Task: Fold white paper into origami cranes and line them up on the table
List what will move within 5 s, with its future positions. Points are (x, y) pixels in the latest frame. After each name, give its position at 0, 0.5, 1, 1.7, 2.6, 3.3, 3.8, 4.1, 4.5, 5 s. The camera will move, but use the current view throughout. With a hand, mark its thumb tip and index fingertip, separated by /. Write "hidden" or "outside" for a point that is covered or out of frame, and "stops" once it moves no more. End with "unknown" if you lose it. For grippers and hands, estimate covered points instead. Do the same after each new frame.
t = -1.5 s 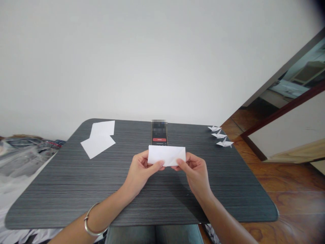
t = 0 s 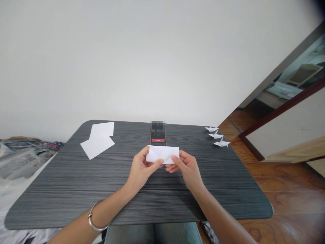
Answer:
folded white paper sheet: (163, 155) (163, 156) (163, 155) (164, 155) (163, 156) (164, 155) (164, 157) (162, 160) (162, 162) (164, 159)
left hand: (164, 161)/(160, 153) (165, 160)/(161, 152) (166, 163)/(161, 153) (162, 157)/(161, 151) (165, 163)/(159, 154) (160, 157)/(154, 142) (159, 156)/(157, 151) (161, 160)/(159, 154) (163, 162)/(161, 155) (162, 160)/(162, 151)
right hand: (171, 156)/(169, 156) (171, 156)/(168, 157) (171, 156)/(169, 159) (171, 156)/(169, 157) (171, 157)/(169, 158) (171, 157)/(169, 157) (174, 154)/(171, 158) (171, 155)/(172, 162) (172, 156)/(170, 161) (164, 166)/(165, 171)

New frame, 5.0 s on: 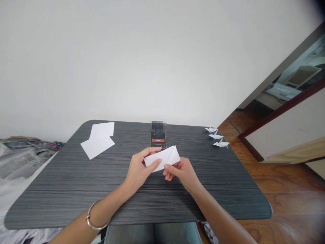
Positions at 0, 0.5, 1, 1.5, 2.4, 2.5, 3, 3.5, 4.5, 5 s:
folded white paper sheet: (162, 159) (161, 159) (159, 162) (158, 162) (160, 162) (160, 163) (162, 165) (163, 163) (166, 160) (169, 157)
left hand: (161, 159)/(161, 151) (159, 160)/(161, 152) (162, 161)/(161, 166) (162, 161)/(160, 166) (161, 161)/(161, 166) (161, 162)/(161, 167) (164, 166)/(164, 169) (163, 164)/(162, 166) (166, 165)/(161, 150) (161, 161)/(157, 150)
right hand: (163, 166)/(163, 171) (168, 159)/(170, 165) (165, 163)/(168, 168) (168, 160)/(169, 166) (167, 164)/(168, 167) (167, 164)/(168, 168) (168, 164)/(167, 166) (172, 160)/(172, 165) (169, 159)/(169, 163) (171, 157)/(171, 159)

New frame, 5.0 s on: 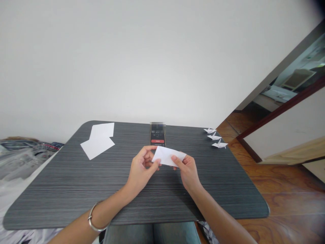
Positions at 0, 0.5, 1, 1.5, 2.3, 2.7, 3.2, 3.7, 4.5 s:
folded white paper sheet: (169, 157) (172, 153) (166, 161) (166, 161) (166, 158) (169, 155) (167, 158) (164, 155) (162, 153)
left hand: (161, 160)/(157, 149) (158, 156)/(154, 146) (166, 168)/(162, 172) (167, 168)/(165, 171) (166, 167)/(163, 170) (160, 160)/(154, 165) (164, 165)/(161, 166) (163, 162)/(160, 167) (160, 160)/(158, 165)
right hand: (171, 156)/(170, 159) (175, 153)/(174, 156) (169, 158)/(170, 164) (169, 158)/(171, 164) (169, 157)/(171, 162) (172, 154)/(173, 160) (169, 157)/(171, 161) (165, 163)/(166, 166) (169, 161)/(171, 164)

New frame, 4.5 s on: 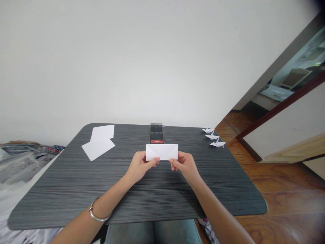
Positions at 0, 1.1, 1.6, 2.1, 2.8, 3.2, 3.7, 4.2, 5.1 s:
left hand: (160, 159)/(158, 163) (162, 162)/(160, 165) (162, 163)/(161, 165) (157, 156)/(155, 161) (158, 156)/(156, 161) (157, 156)/(154, 160) (156, 158)/(154, 164) (160, 159)/(160, 149) (156, 153)/(159, 146)
right hand: (169, 160)/(170, 162) (168, 156)/(170, 164) (165, 160)/(168, 166) (169, 155)/(172, 164) (167, 157)/(170, 163) (169, 155)/(174, 162) (169, 157)/(166, 151) (168, 159)/(165, 160) (171, 159)/(165, 157)

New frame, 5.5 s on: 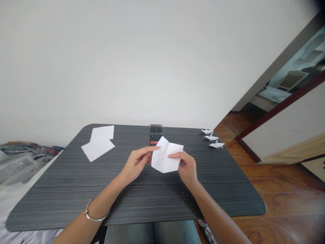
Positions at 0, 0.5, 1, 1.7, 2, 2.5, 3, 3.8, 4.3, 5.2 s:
left hand: (152, 153)/(159, 149) (160, 162)/(159, 163) (163, 161)/(163, 154) (162, 158)/(162, 156) (163, 158)/(162, 155) (163, 159)/(162, 156) (165, 161)/(159, 154) (163, 160)/(156, 155) (161, 158)/(158, 153) (161, 159)/(159, 155)
right hand: (172, 160)/(168, 159) (165, 165)/(166, 165) (169, 156)/(166, 157) (170, 156)/(167, 159) (170, 156)/(169, 159) (171, 156)/(169, 159) (168, 157)/(170, 161) (164, 161)/(164, 162) (166, 159)/(164, 159) (170, 156)/(167, 156)

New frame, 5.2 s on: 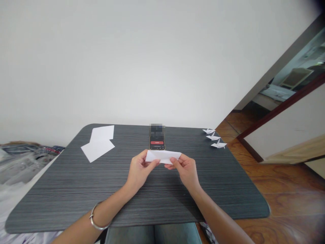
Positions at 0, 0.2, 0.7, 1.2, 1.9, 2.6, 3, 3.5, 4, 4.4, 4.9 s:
left hand: (160, 160)/(158, 157) (160, 160)/(159, 156) (156, 157)/(159, 153) (163, 163)/(159, 154) (161, 161)/(158, 150) (162, 161)/(160, 162) (161, 162)/(161, 163) (164, 163)/(161, 164) (161, 159)/(160, 160) (160, 160)/(156, 144) (161, 162)/(161, 167)
right hand: (170, 157)/(166, 157) (171, 157)/(168, 156) (172, 155)/(170, 155) (168, 158)/(165, 158) (168, 158)/(166, 160) (162, 165)/(163, 168) (163, 165)/(164, 166) (163, 164)/(162, 168) (167, 160)/(165, 170) (173, 159)/(169, 171) (173, 161)/(169, 169)

